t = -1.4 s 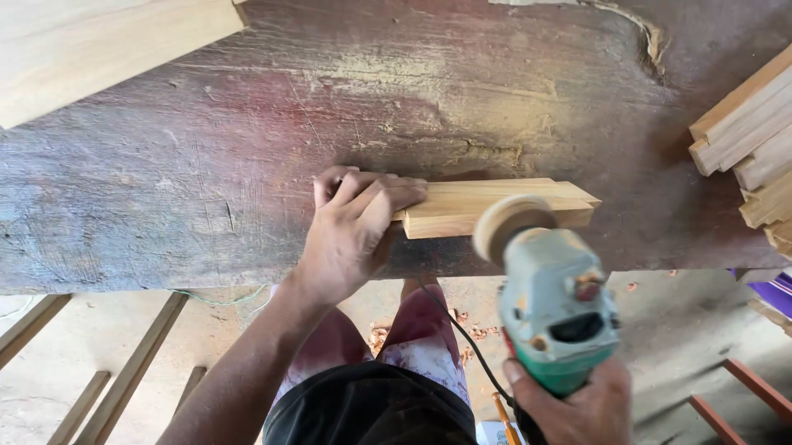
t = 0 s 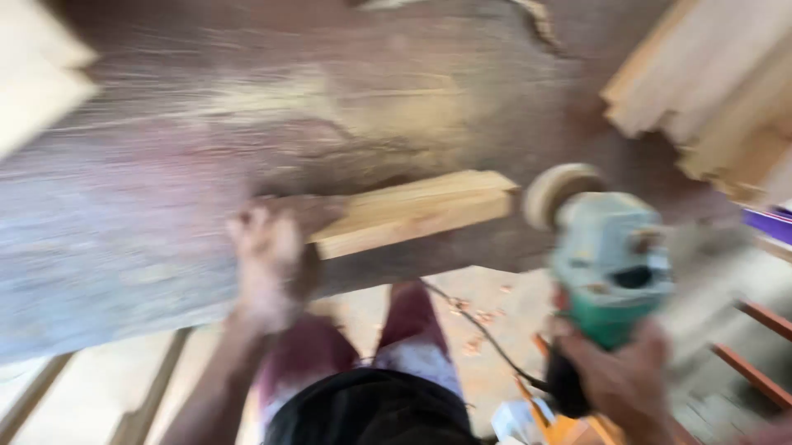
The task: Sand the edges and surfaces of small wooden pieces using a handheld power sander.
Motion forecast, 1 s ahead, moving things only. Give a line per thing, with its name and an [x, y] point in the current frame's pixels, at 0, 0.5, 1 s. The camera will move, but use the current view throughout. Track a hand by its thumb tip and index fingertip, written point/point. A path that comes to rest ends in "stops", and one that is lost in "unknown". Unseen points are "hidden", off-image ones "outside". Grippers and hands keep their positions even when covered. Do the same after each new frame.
green and grey power sander: [604, 272] [593, 278] [585, 283]
short wooden plank with tenons: [402, 213] outside outside
left hand: [306, 255]/[330, 216] outside outside

